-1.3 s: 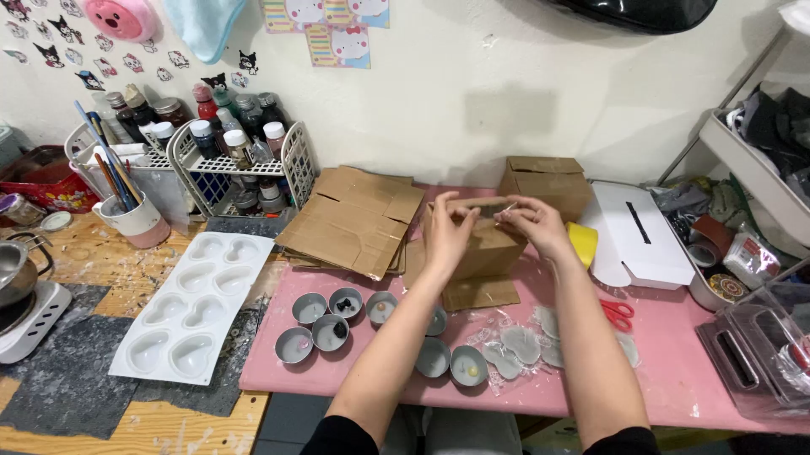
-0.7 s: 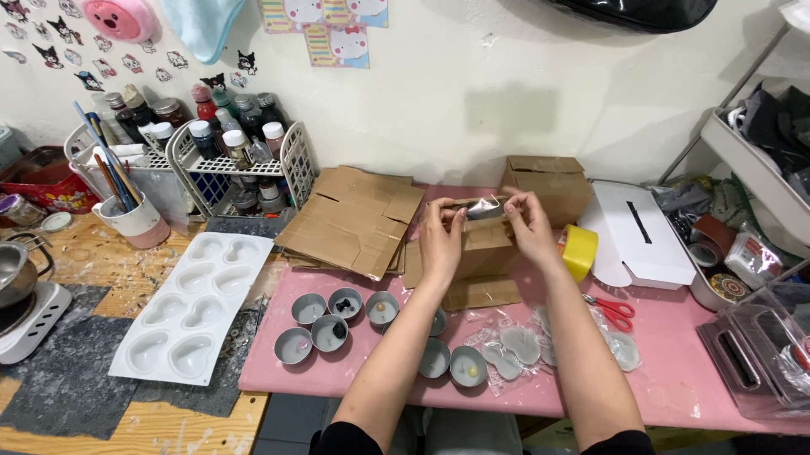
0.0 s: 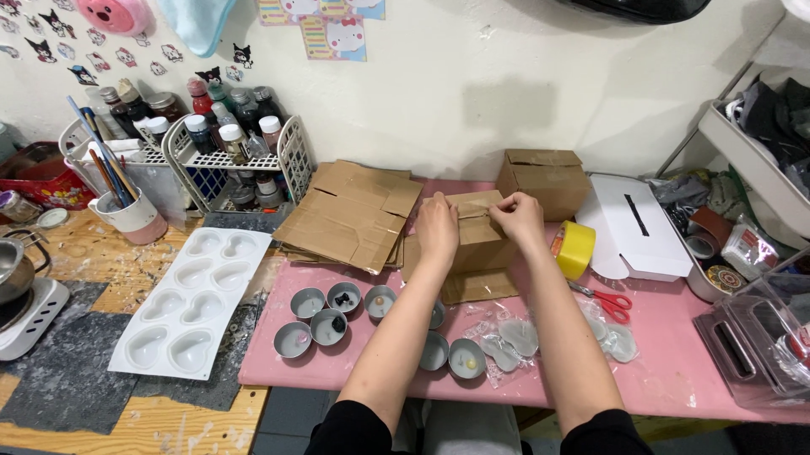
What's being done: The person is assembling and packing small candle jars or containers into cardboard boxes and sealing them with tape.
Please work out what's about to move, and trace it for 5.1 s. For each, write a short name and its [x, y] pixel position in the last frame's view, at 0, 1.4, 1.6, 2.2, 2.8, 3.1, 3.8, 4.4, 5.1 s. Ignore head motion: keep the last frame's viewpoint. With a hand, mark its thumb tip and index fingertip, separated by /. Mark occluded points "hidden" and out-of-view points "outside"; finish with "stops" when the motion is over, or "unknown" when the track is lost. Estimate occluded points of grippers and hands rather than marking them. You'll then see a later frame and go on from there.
small brown cardboard box: [473, 240] [471, 234] [468, 234] [467, 232] [474, 233] [481, 223] [480, 229] [470, 216] [456, 210]
candle tin with yellow decoration: [467, 359] [467, 359] [467, 359] [467, 359] [467, 359] [467, 359] [467, 359] [467, 359] [491, 218]
left hand: [455, 206]/[446, 206] [445, 206]/[445, 194] [468, 223]/[461, 205] [477, 241]/[464, 211] [472, 229]/[436, 198] [459, 222]/[430, 193] [429, 219]/[431, 211] [449, 227]/[443, 201] [439, 270]/[441, 240]
right hand: [489, 207]/[502, 211] [492, 206]/[504, 198] [488, 212]/[487, 202] [479, 224]/[487, 202] [494, 213]/[509, 194] [512, 215]/[526, 197] [526, 243]/[531, 224] [521, 259]/[527, 251] [493, 241]/[499, 200]

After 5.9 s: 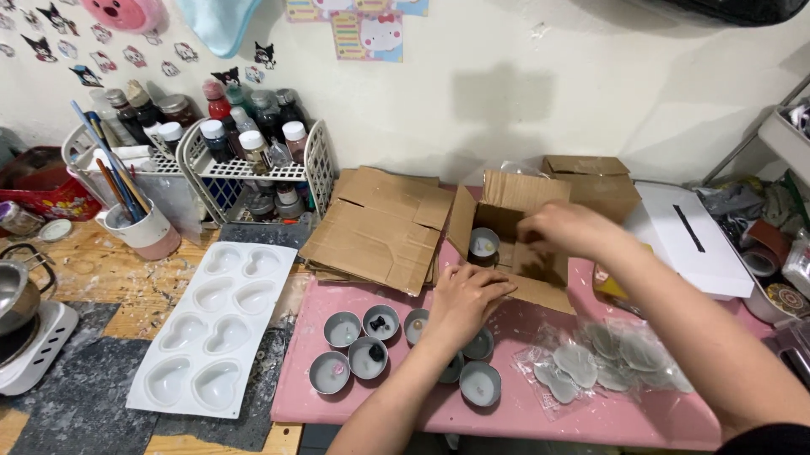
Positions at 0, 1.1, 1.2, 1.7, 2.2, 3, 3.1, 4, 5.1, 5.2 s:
small brown cardboard box: [509, 243] [528, 251] [528, 250] [524, 254] [517, 253] [518, 256] [517, 253] [519, 255] [511, 260] [511, 260]
plain gray candle tin: [480, 384] [491, 393] [505, 384] [516, 254] [494, 259] [481, 266] stops
gray wax piece in clear bag: [576, 364] [576, 364] [576, 364] [576, 364] [576, 364] [576, 364] [570, 362] [581, 358] [524, 264] [519, 261]
left hand: [503, 300]/[511, 286] [477, 291]/[493, 276] [477, 292]/[493, 277] [489, 308]/[505, 292] [495, 310]/[507, 296] [502, 312]/[511, 298] [500, 310]/[511, 295] [507, 316]/[511, 292] [516, 317]/[503, 280] [516, 318]/[504, 278]
right hand: [535, 251]/[526, 237] [478, 414]/[499, 372] [496, 412]/[502, 364] [510, 272]/[515, 240] [490, 270]/[502, 253] [545, 379]/[557, 349] [531, 380]/[543, 341] [546, 354]/[552, 318] [535, 242]/[523, 230] [538, 238]/[529, 232]

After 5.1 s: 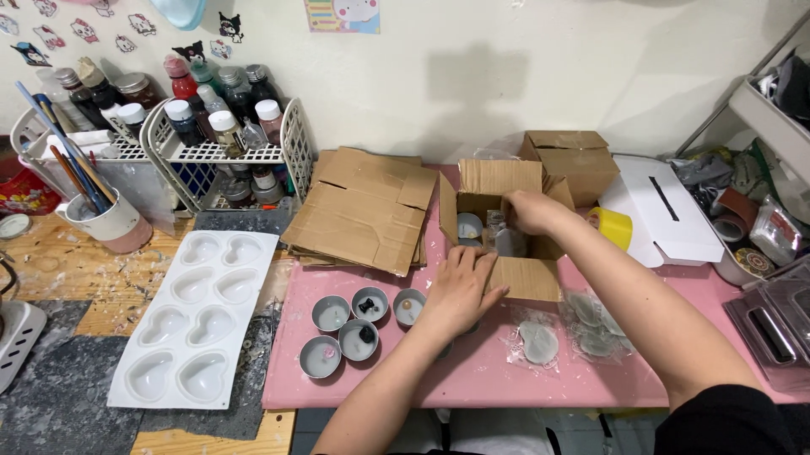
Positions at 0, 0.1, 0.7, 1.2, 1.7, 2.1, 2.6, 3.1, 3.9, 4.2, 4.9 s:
small brown cardboard box: [499, 234] [498, 233] [504, 230] [504, 219] [501, 220] [492, 223] [502, 225] [496, 237] [486, 247] [488, 246] [490, 241]
left hand: [505, 289]/[491, 253] [506, 289]/[492, 251] [507, 280]/[495, 247] [507, 278]/[434, 195] [472, 236]/[449, 203] [475, 238]/[473, 230] [471, 229]/[458, 206] [468, 226]/[461, 201] [502, 237]/[494, 233] [506, 241]/[500, 241] [495, 252]/[467, 214]
right hand: [518, 217]/[506, 206] [521, 213]/[512, 207] [553, 229]/[571, 184] [561, 243]/[528, 220] [539, 241]/[555, 211] [529, 240]/[545, 221] [527, 205]/[530, 184] [523, 243]/[518, 213] [531, 251]/[513, 224] [528, 251]/[514, 221] [511, 259]/[511, 230]

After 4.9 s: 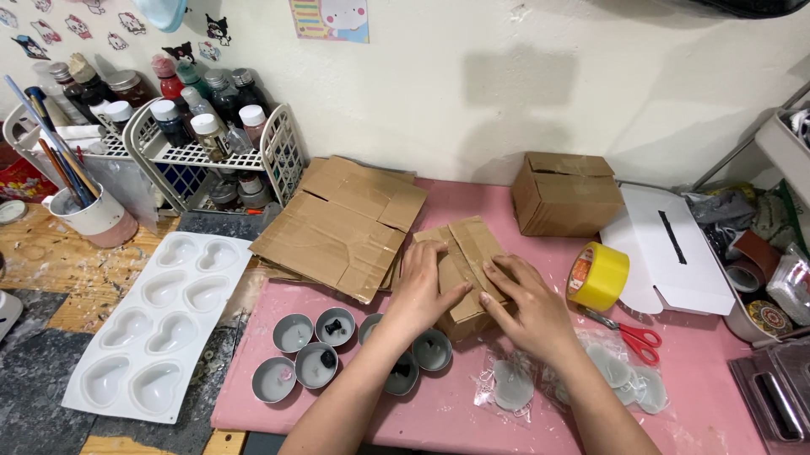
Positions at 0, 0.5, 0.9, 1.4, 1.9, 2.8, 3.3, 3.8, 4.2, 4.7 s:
small brown cardboard box: [463, 276] [462, 275] [461, 276] [465, 277] [462, 279] [465, 276] [467, 278] [467, 275] [473, 260] [482, 195]
left hand: [469, 288]/[443, 244] [469, 283]/[461, 257] [460, 278]/[453, 251] [457, 279]/[454, 259] [454, 280]/[450, 273] [452, 272]/[447, 245] [449, 271]/[448, 248] [458, 279]/[457, 252] [449, 274]/[438, 247] [448, 289]/[425, 277]
right hand: [483, 299]/[488, 266] [483, 304]/[477, 276] [478, 306]/[469, 276] [478, 310]/[468, 279] [445, 339]/[462, 284] [453, 331]/[464, 286] [455, 328]/[465, 287] [475, 322]/[481, 293] [485, 296]/[495, 266] [509, 207]/[497, 185]

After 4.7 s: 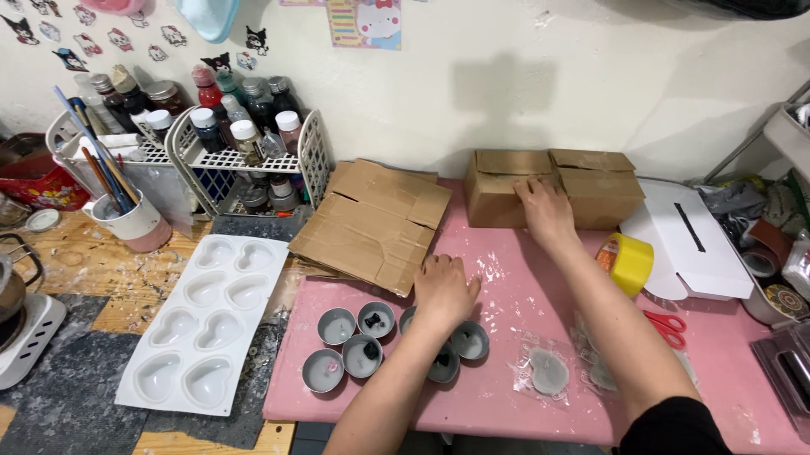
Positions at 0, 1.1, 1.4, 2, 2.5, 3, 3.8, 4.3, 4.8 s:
small brown cardboard box: [511, 190] [547, 150] stops
brown cardboard box with old tape: [371, 224] [381, 207] [453, 160] [542, 217] [564, 206] [548, 199] [516, 191] [570, 204] [567, 220]
left hand: [479, 280]/[454, 270] [478, 244]/[466, 253] [450, 245]/[407, 212] [463, 235]/[484, 229] [533, 310]/[454, 215] [502, 263]/[463, 220] [423, 240]/[490, 220] [491, 242]/[474, 225] [502, 249]/[471, 207]
right hand: [531, 202]/[519, 181] [447, 196]/[448, 205] [500, 221]/[493, 221] [526, 291]/[531, 256] [513, 305]/[510, 266] [503, 298]/[496, 264] [534, 293]/[532, 288] [559, 316]/[568, 311] [531, 315]/[528, 310]

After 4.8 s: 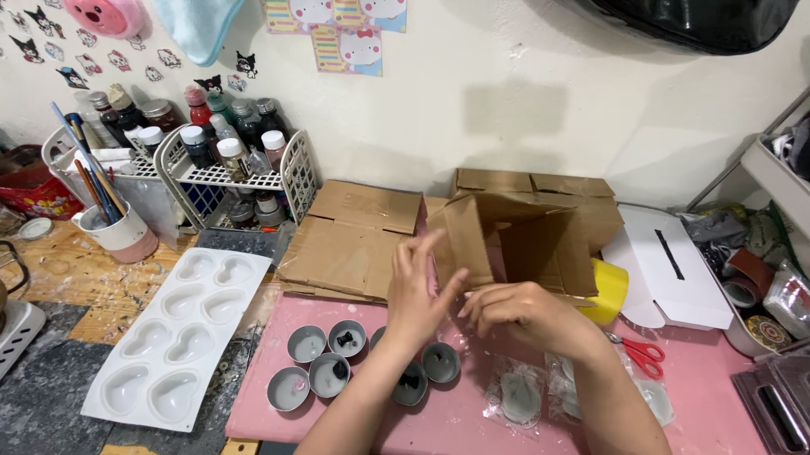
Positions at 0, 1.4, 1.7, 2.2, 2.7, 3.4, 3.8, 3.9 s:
brown cardboard box with old tape: [516, 246] [516, 256] [510, 252] [503, 258] stops
left hand: [465, 272]/[437, 230] [475, 281]/[466, 263] [472, 278]/[449, 249] [473, 278]/[432, 219] [470, 283]/[463, 230] [473, 271]/[466, 220] [478, 270]/[470, 213] [477, 270]/[475, 224]
right hand: [488, 340]/[484, 335] [552, 316]/[541, 268] [549, 286]/[553, 256] [541, 277]/[543, 243] [527, 264]/[521, 236] [533, 248]/[527, 227] [539, 246]/[526, 223] [541, 249]/[524, 226]

